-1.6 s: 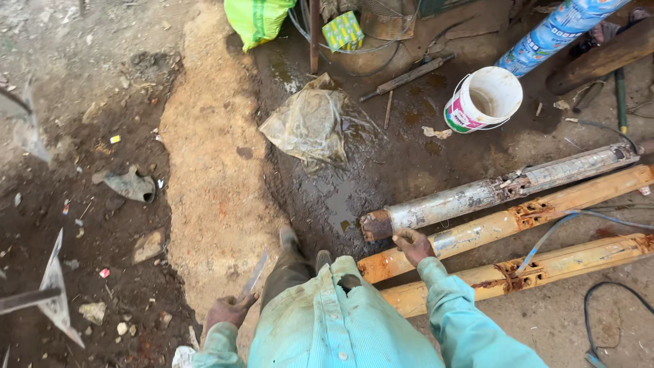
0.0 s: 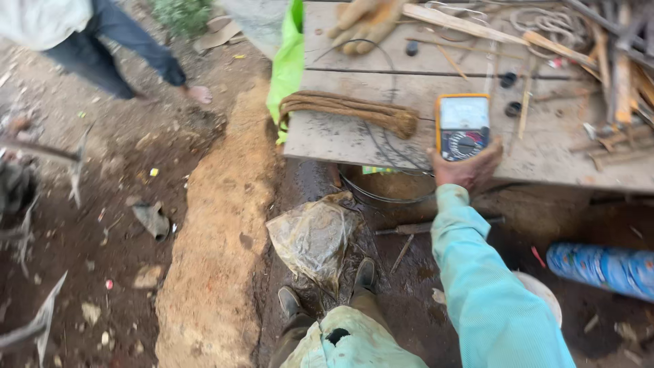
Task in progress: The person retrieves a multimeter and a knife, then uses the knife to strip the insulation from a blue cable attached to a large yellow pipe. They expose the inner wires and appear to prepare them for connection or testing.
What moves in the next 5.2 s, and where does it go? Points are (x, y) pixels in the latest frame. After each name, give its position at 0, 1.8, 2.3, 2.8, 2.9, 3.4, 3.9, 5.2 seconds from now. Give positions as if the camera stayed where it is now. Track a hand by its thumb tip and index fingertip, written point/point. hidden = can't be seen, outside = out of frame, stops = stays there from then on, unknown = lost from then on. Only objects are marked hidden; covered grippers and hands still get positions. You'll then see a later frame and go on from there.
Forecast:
orange analog multimeter with leads: (463, 128) hidden outside outside outside outside outside outside
left hand: (254, 344)/(249, 352) outside outside outside outside outside outside outside

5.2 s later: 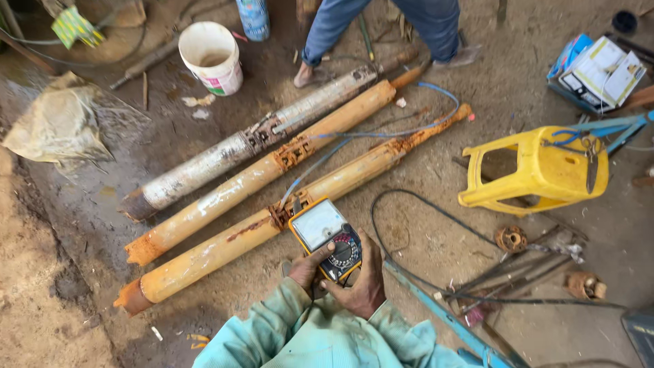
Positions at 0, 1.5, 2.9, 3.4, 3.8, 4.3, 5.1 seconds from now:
orange analog multimeter with leads: (327, 240) (283, 303) (285, 295) (310, 280) (326, 276) (323, 263) (284, 242)
steel knife: hidden hidden (253, 276) (285, 254) (302, 251) (298, 239) (255, 233)
left hand: (328, 247)/(331, 261) (287, 308)/(290, 314) (291, 296)/(289, 300) (315, 279)/(310, 277) (323, 273)/(322, 269) (312, 265)/(316, 256) (283, 246)/(284, 240)
right hand: (324, 282)/(363, 232) (405, 308)/(394, 295) outside (353, 333)/(351, 331) (347, 266)/(336, 252) (325, 269)/(317, 264) (313, 261)/(309, 264)

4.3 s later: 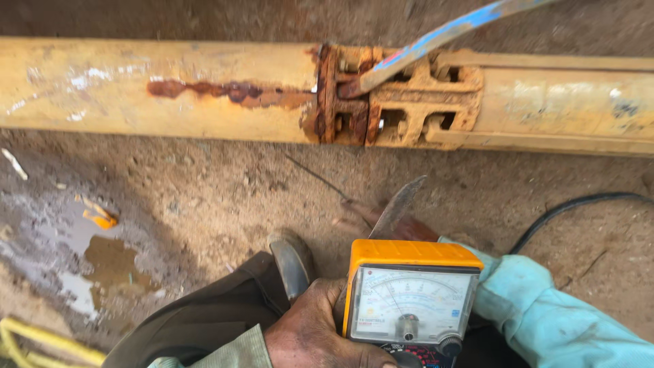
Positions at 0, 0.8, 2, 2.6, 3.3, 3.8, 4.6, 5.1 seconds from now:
orange analog multimeter with leads: (411, 317) (341, 204) (351, 201) (345, 181) (343, 185) (341, 185) (341, 191) (375, 194)
steel knife: (391, 217) (208, 169) hidden (346, 168) (344, 181) (301, 158) (287, 153) (287, 153)
left hand: (388, 367)/(409, 305) (327, 273)/(344, 208) (344, 228)/(339, 195) (331, 181)/(319, 156) (318, 177)/(317, 171) (277, 152)/(268, 156) (355, 214)/(384, 163) (397, 208)/(367, 140)
right hand: (388, 248)/(377, 215) (377, 239)/(364, 225) (402, 278)/(396, 269) (411, 270)/(404, 264) (394, 355)/(399, 349) (398, 339)/(407, 330) (387, 343)/(383, 340) outside

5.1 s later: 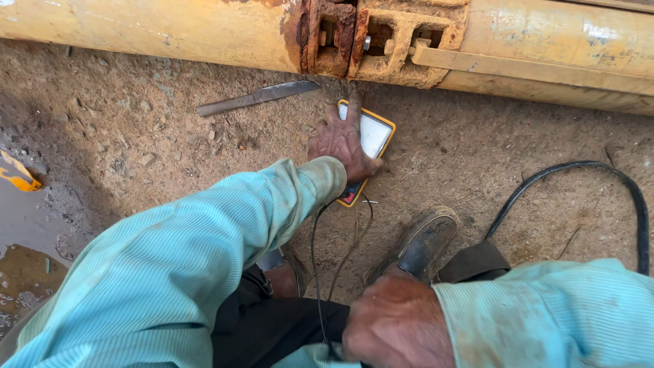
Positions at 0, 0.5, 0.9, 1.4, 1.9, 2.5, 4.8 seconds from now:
orange analog multimeter with leads: (356, 151) (331, 142) (321, 148) stops
left hand: (377, 167)/(349, 94) (351, 153)/(327, 86) (262, 115)/(259, 97) (376, 102)/(367, 83) outside (425, 55)/(408, 47) (464, 13)/outside
right hand: (370, 359)/(382, 349) (393, 350)/(409, 338) (424, 204)/(421, 198) (449, 104)/(460, 88) (531, 27)/outside outside unknown

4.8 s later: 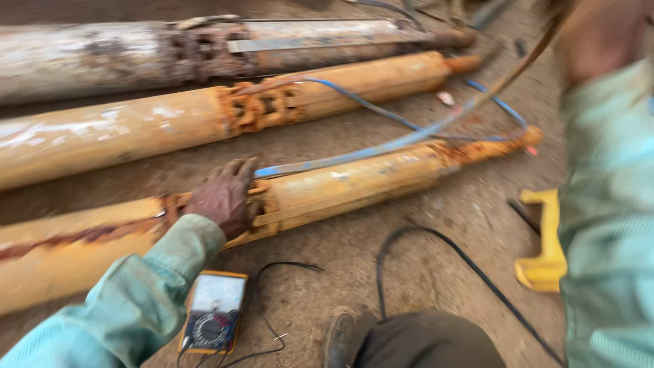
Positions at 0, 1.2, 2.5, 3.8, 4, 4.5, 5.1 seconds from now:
steel knife: hidden (174, 277) (108, 160) (268, 174) (265, 178) (253, 170) (261, 181)
flat blue pump cable: (434, 129) (290, 182) (250, 174) (334, 187) (329, 191) (321, 192) (288, 221)
left hand: (261, 199)/(251, 154) (171, 291)/(166, 291) (105, 229)/(117, 223) (241, 213)/(232, 209) (233, 212)/(221, 210) (225, 213)/(223, 210) (232, 221)/(225, 200)
right hand: outside/(568, 7) (285, 224)/(274, 220) (277, 161)/(245, 152) (265, 188)/(242, 175) (260, 201)/(236, 169) (260, 199)/(232, 169) (266, 187)/(239, 174)

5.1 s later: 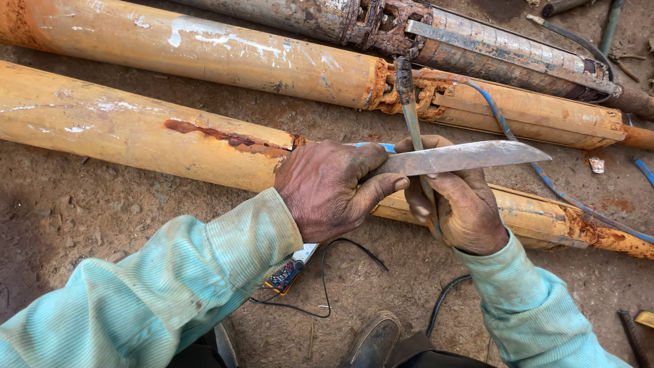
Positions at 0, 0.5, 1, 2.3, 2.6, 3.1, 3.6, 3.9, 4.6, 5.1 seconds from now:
steel knife: (452, 158) (447, 168) (413, 166) (434, 168) (429, 163) (429, 172) (424, 181) (427, 181) (388, 159) (425, 171)
flat blue pump cable: (431, 210) (492, 220) (487, 228) (484, 217) (485, 219) (484, 217) (485, 220) (485, 222) (496, 219) (494, 219)
left hand: (403, 184)/(394, 161) (398, 186)/(372, 167) (371, 179)/(348, 156) (388, 189)/(359, 172) (386, 181)/(363, 155) (372, 189)/(347, 182) (375, 204)/(349, 193) (376, 204)/(353, 192) (347, 176)/(323, 162) (374, 192)/(354, 187)
right hand: (433, 168)/(406, 144) (413, 182)/(407, 138) (394, 183)/(400, 169) (401, 186)/(390, 154) (404, 179)/(393, 182) (414, 188)/(398, 185) (406, 196)/(388, 172) (407, 197)/(390, 170) (408, 195)/(394, 187) (415, 190)/(401, 187)

